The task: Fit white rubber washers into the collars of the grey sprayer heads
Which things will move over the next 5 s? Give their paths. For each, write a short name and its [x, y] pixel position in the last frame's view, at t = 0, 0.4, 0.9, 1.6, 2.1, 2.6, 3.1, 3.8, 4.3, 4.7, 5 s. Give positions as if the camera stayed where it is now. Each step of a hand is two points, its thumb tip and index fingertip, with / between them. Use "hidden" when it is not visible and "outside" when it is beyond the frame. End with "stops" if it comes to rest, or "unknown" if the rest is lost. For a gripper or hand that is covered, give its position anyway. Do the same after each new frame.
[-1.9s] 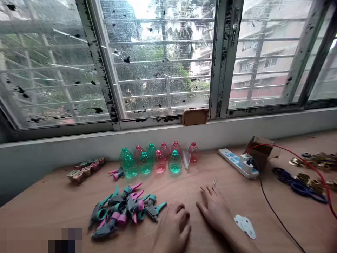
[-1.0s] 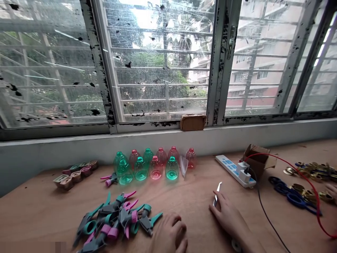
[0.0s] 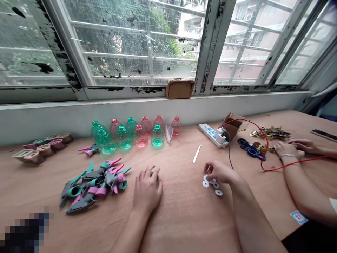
grey sprayer head with teal collar: [157, 179] [156, 176] [156, 177] [156, 177] [164, 182] [165, 184] [165, 185] [166, 184] [167, 183] [167, 183] [166, 185]
white rubber washer: hidden hidden [211, 175] [209, 173] [172, 177] [169, 182] [169, 182] hidden hidden hidden hidden
left hand: [159, 180]/[162, 171] [156, 179]/[160, 169] [159, 178]/[160, 170] [160, 178]/[161, 171] [165, 186]/[169, 177] [165, 187]/[170, 177] [164, 188]/[171, 177] [165, 187]/[173, 177] [165, 186]/[172, 175] [165, 186]/[173, 176] [164, 188]/[168, 174]
right hand: [209, 180]/[206, 175] [211, 180]/[208, 176] [210, 180]/[210, 175] [207, 173]/[208, 174] [173, 181]/[175, 180] [170, 181]/[171, 181] [171, 183]/[168, 183] [171, 182]/[168, 182] [171, 181]/[168, 182] [171, 182]/[169, 182] [169, 189]/[164, 177]

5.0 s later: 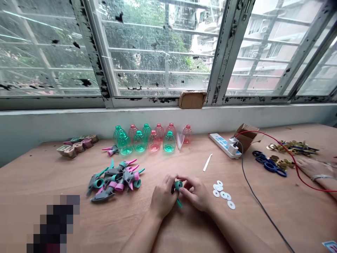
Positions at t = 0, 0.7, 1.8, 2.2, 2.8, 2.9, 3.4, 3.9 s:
grey sprayer head with teal collar: [177, 187] [195, 164] stops
grey sprayer head with pink collar: [126, 174] [126, 174] [174, 174] [173, 178] [176, 186] [176, 185] [174, 186] [174, 188]
white rubber washer: hidden hidden [220, 185] [221, 185] [220, 180] [214, 173] [177, 187] [178, 189]
left hand: [175, 190]/[180, 177] [165, 180]/[166, 172] [170, 185]/[175, 179] [173, 191]/[182, 185] [177, 194]/[184, 187] stops
right hand: [180, 191]/[175, 179] [206, 166]/[208, 166] [219, 185]/[221, 186] [219, 186]/[221, 187] [219, 182]/[221, 180] [213, 176]/[213, 175] [178, 187]/[177, 187] [179, 189]/[177, 187]

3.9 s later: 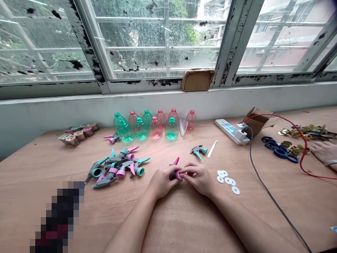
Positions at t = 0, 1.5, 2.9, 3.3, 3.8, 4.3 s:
grey sprayer head with pink collar: [175, 174] [175, 171] [187, 150] stops
left hand: [180, 179]/[183, 173] [178, 177]/[183, 169] [174, 172]/[176, 161] [175, 172]/[177, 161] [177, 172]/[178, 161] [175, 171]/[178, 165]
right hand: [180, 174]/[178, 173] [181, 173]/[178, 174] [202, 159]/[202, 152] [224, 176]/[218, 170] [223, 175]/[218, 175] [177, 171]/[172, 172]

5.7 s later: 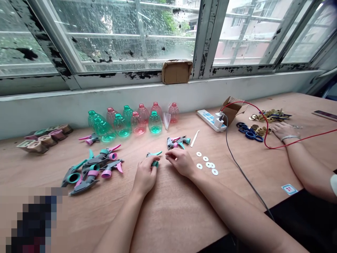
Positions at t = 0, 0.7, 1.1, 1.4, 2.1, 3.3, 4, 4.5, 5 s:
grey sprayer head with teal collar: [153, 160] [157, 160] [157, 162] [157, 160] [157, 161] [159, 163] stops
white rubber washer: [167, 157] [162, 158] [161, 160] [161, 160] [166, 157] [161, 164] stops
left hand: [154, 165]/[161, 160] [160, 162]/[161, 161] [161, 163]/[162, 162] [160, 163]/[160, 160] [155, 167]/[161, 161] [160, 167]/[165, 161] stops
right hand: [167, 157]/[165, 156] [164, 161]/[161, 162] [164, 160]/[163, 163] [163, 161]/[162, 162] [166, 159]/[164, 158] [161, 164]/[167, 166] [163, 163]/[168, 166] [163, 165]/[164, 163] [162, 165]/[161, 164]

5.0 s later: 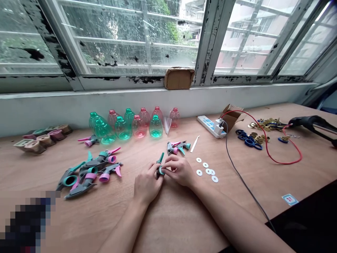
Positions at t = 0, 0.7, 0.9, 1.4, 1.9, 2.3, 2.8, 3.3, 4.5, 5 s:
grey sprayer head with teal collar: [160, 170] [160, 169] [159, 169] [161, 152] [167, 155] stops
grey sprayer head with pink collar: [108, 173] [108, 173] [108, 173] [108, 173] [108, 173] [108, 173] [108, 173] [108, 173] [154, 166] [164, 172]
white rubber washer: [162, 170] [162, 170] [161, 169] [162, 152] hidden hidden hidden hidden hidden hidden
white rubber washer: [199, 160] [199, 160] [199, 160] [199, 160] [199, 160] [199, 160] [194, 161] [169, 173] [169, 167] [166, 170]
left hand: [161, 173]/[163, 167] [161, 173]/[164, 166] [161, 172]/[163, 166] [161, 158]/[161, 150] [159, 157]/[160, 150] [159, 157]/[160, 151] [158, 157]/[159, 152] [155, 158]/[157, 153] [154, 172]/[160, 163] [165, 178]/[170, 168]
right hand: [163, 170]/[161, 170] [163, 170]/[161, 171] [163, 169]/[160, 169] [161, 174]/[155, 170] [192, 158]/[192, 156] [203, 163]/[201, 161] [198, 165]/[195, 161] [170, 175]/[165, 175] [169, 170]/[170, 169] [167, 172]/[167, 170]

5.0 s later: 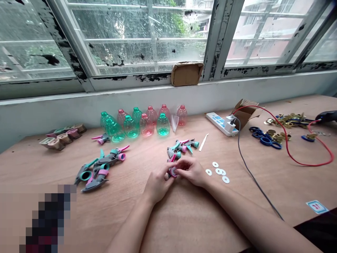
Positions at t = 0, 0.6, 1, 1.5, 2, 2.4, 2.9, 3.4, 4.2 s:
grey sprayer head with pink collar: [172, 171] [171, 172] [171, 174] [171, 172] [163, 154] stops
grey sprayer head with teal collar: [111, 157] [111, 157] [111, 157] [111, 157] [111, 157] [111, 157] [114, 160] [134, 158] [178, 181]
white rubber washer: [174, 171] [173, 171] [173, 172] [173, 172] [166, 155] hidden hidden hidden hidden
white rubber washer: [209, 172] [209, 172] [209, 172] [209, 172] [209, 172] [209, 172] [207, 174] [196, 172] [180, 182]
left hand: [173, 177]/[177, 167] [174, 178]/[177, 170] [174, 179]/[178, 171] [173, 175]/[175, 168] [165, 158]/[167, 151] [135, 159]/[134, 150] [124, 157]/[119, 152] [139, 157]/[138, 149] [184, 188]/[186, 169]
right hand: [175, 172]/[175, 169] [175, 173]/[173, 173] [176, 173]/[173, 173] [177, 169]/[173, 168] [208, 166]/[211, 165] [213, 176]/[209, 172] [211, 177]/[207, 173] [196, 176]/[198, 172] [181, 182]/[181, 182]

